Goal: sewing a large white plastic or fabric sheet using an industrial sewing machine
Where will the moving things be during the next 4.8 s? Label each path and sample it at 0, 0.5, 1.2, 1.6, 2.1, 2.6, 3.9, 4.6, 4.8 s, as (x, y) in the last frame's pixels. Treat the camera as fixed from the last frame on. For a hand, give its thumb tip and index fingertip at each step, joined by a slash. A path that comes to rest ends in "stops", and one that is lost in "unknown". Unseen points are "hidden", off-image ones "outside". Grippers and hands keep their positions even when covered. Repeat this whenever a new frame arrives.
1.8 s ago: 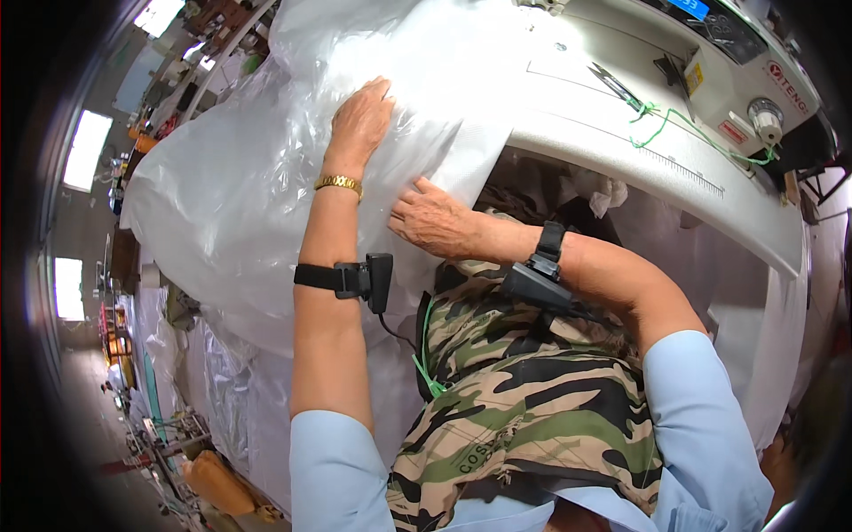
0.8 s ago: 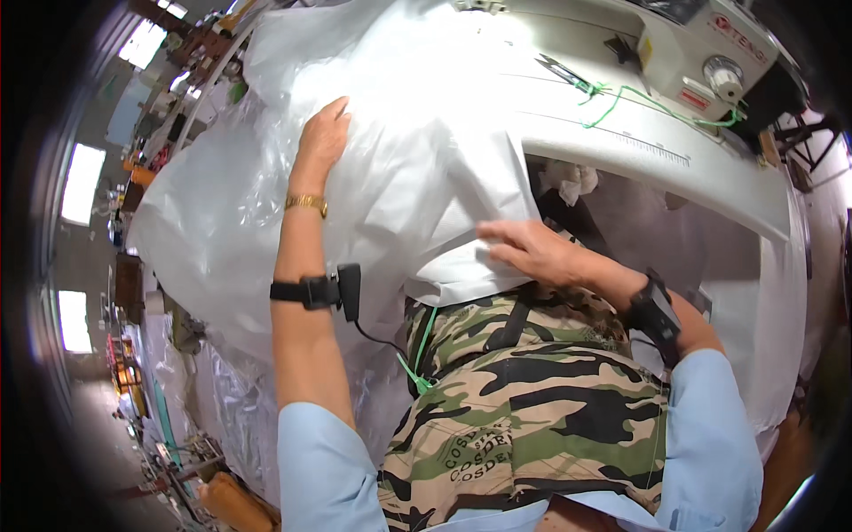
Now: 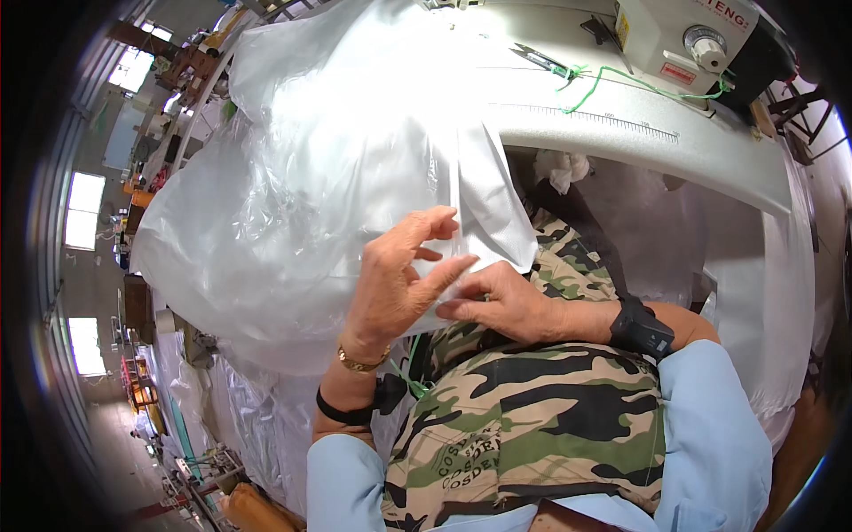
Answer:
large white sheet with clear plastic liner: (326, 180) (319, 197) (311, 209) (309, 198) (318, 179) (311, 188) (324, 81) (305, 179) (301, 183)
left hand: (467, 257)/(451, 210) (447, 254)/(432, 232) (461, 258)/(462, 251) (432, 261)/(430, 260) (442, 272)/(440, 275) (452, 279)/(453, 264) (407, 131)/(415, 129) (363, 121)/(354, 108) (365, 117)/(353, 102)
right hand: (444, 315)/(450, 312) (481, 271)/(490, 254) (472, 304)/(484, 298) (459, 266)/(461, 262) (406, 272)/(392, 263) (452, 107)/(451, 93) (415, 111)/(412, 62) (444, 168)/(455, 168) (421, 246)/(414, 228)

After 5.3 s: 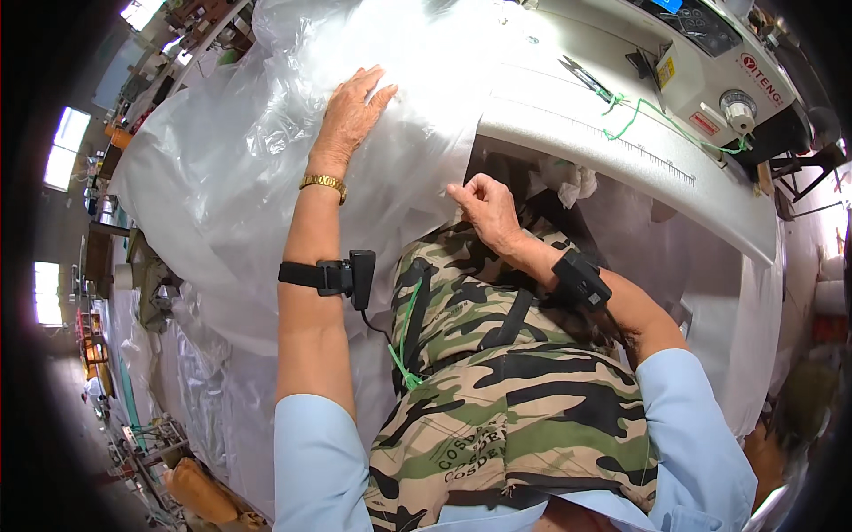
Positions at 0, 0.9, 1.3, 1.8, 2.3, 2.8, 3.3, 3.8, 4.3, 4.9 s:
large white sheet with clear plastic liner: (306, 166) (330, 118) (337, 117) (335, 121) (344, 126) (334, 131) (345, 129) (340, 128) (352, 108) (334, 98)
left hand: (399, 88)/(384, 71) (435, 140)/(427, 128) (447, 139)/(432, 133) (451, 163)/(444, 162) (450, 165)/(433, 174) (445, 187)/(439, 164) (472, 181)/(465, 182) (469, 204)/(464, 201) (471, 205)/(478, 179) (471, 127)/(470, 119)
right hand: (450, 187)/(461, 204) (454, 262)/(442, 277) (449, 263)/(440, 277) (449, 264)/(444, 281) (449, 265)/(436, 277) (448, 262)/(439, 277) (450, 265)/(448, 279) (449, 283)/(462, 281) (485, 96)/(494, 76) (479, 88)/(489, 57)

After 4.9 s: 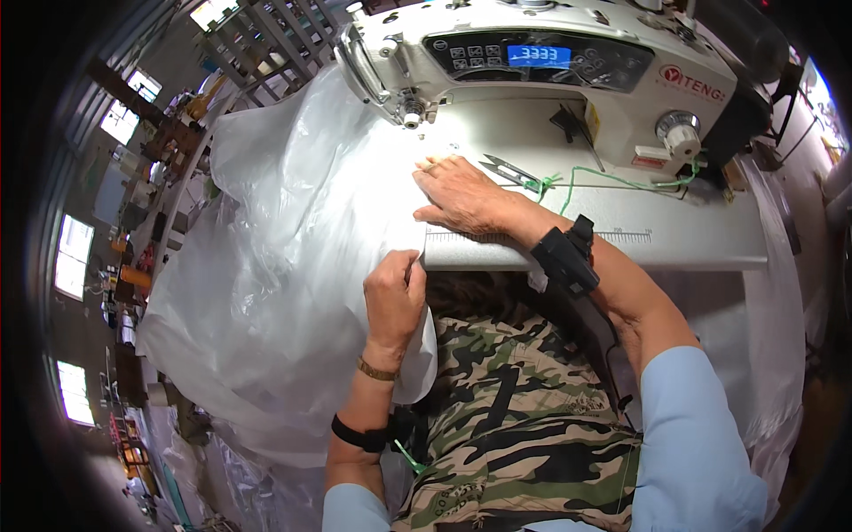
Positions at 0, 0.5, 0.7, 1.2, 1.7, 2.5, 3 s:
large white sheet with clear plastic liner: (293, 266) (281, 265) (275, 259) (270, 269) (274, 275) (279, 267) (275, 268)
black thread snips with green cord: (511, 173) (511, 173) (511, 173) (511, 173) (499, 172) (410, 153) hidden
left hand: (416, 262)/(414, 252) (417, 193)/(417, 190) (417, 179)/(417, 180) (414, 151)/(408, 152) (373, 164)/(373, 158) (384, 166)/(382, 152) (390, 165)/(389, 162)
right hand: (417, 215)/(421, 174) (430, 194)/(424, 176) (432, 188)/(427, 171) (494, 186)/(514, 165) (504, 178)/(519, 171) (415, 163)/(428, 154) (505, 148)/(513, 147)

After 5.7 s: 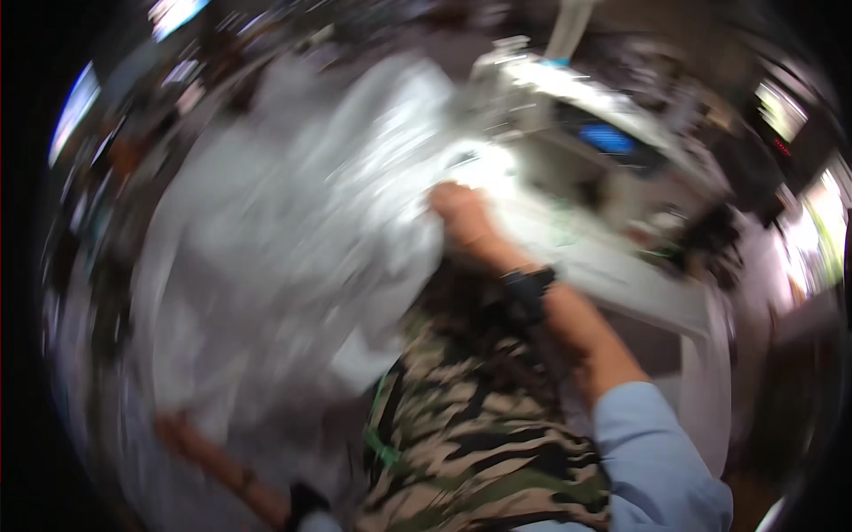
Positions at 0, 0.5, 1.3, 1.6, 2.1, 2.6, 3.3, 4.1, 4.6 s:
large white sheet with clear plastic liner: (300, 239) (300, 298) (317, 265) (320, 219) (333, 190) (345, 168) (336, 176) (340, 183) (338, 191)
left hand: (172, 408)/(168, 402) (222, 419)/(235, 425) (285, 401)/(266, 398) (281, 406)/(266, 409) (303, 364)/(288, 365) (328, 334)/(312, 333) (324, 336)/(311, 335) (316, 342)/(306, 342) (311, 347)/(303, 348)
right hand: (442, 209)/(444, 207) (447, 199)/(446, 188) (442, 205)/(441, 202) (419, 217)/(430, 212) (418, 213)/(427, 207) (413, 214)/(420, 207) (416, 217)/(422, 212) stops

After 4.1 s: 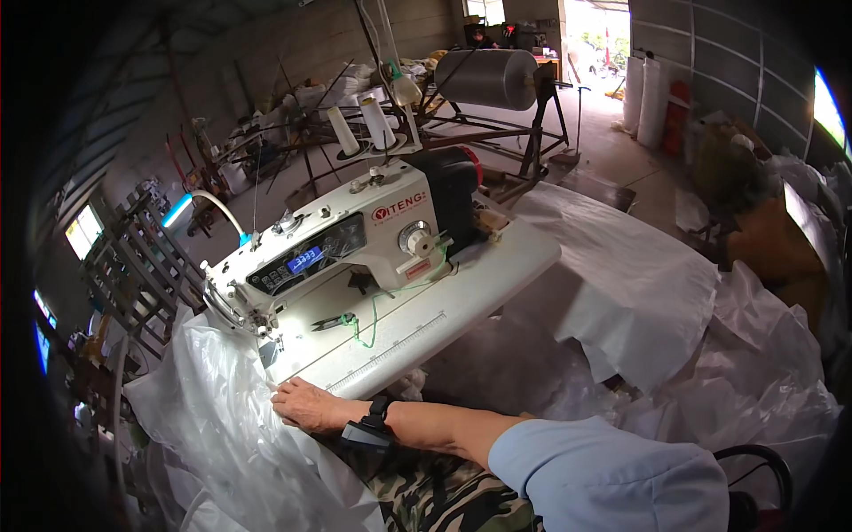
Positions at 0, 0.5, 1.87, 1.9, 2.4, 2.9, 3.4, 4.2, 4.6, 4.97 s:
large white sheet with clear plastic liner: (233, 439) (238, 445) (253, 505) (253, 508) (251, 475) (237, 457) (233, 448) stops

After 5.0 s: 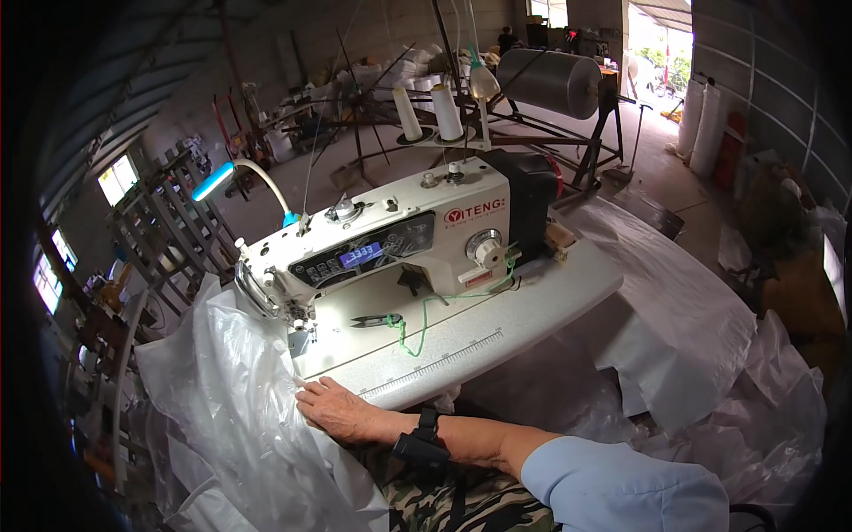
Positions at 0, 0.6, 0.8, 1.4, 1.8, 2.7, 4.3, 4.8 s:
large white sheet with clear plastic liner: (242, 428) (244, 430) (241, 430) (245, 441) (247, 474) outside outside outside
left hand: (334, 528)/(329, 527) (332, 531)/(327, 530) outside outside outside outside unknown
right hand: (312, 420)/(307, 407) (312, 420)/(307, 408) (311, 419)/(306, 407) (313, 421)/(305, 408) (312, 428)/(306, 399) outside outside outside

